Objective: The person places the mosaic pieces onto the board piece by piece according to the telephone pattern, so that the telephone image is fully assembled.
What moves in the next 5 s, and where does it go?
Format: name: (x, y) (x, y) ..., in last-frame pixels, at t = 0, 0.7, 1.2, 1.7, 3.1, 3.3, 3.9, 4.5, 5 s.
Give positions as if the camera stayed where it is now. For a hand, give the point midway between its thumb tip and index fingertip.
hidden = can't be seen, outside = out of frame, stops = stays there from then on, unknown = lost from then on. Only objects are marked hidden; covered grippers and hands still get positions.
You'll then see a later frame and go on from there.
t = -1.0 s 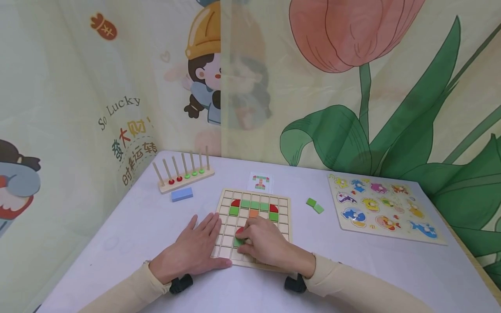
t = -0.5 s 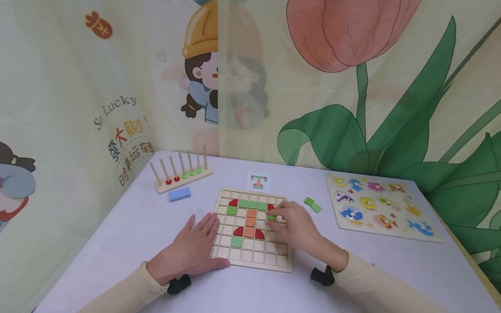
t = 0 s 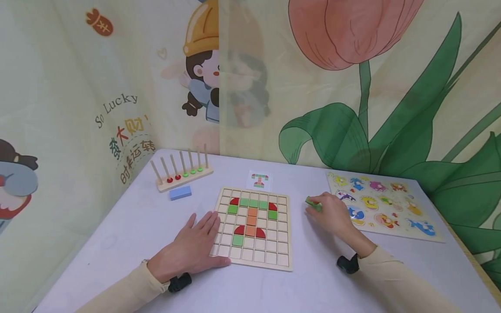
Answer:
light green square tile: (318, 208) (317, 206) (314, 210) (292, 221) (248, 241) stops
right hand: (307, 205) (316, 209) (314, 213) (291, 223) (246, 244) (246, 244) (265, 223) (310, 201) (309, 202)

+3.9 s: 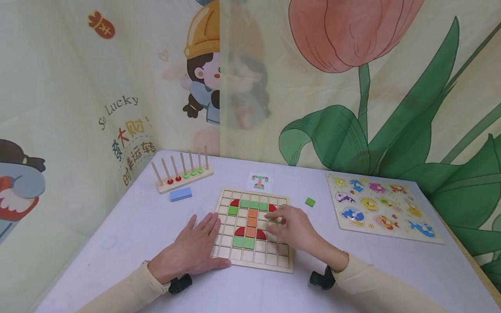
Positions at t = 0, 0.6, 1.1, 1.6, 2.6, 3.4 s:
green square tile: (310, 203) (310, 202) (310, 202) (306, 206) (269, 239) hidden
right hand: (265, 224) (310, 202) (309, 203) (306, 207) (268, 240) unknown

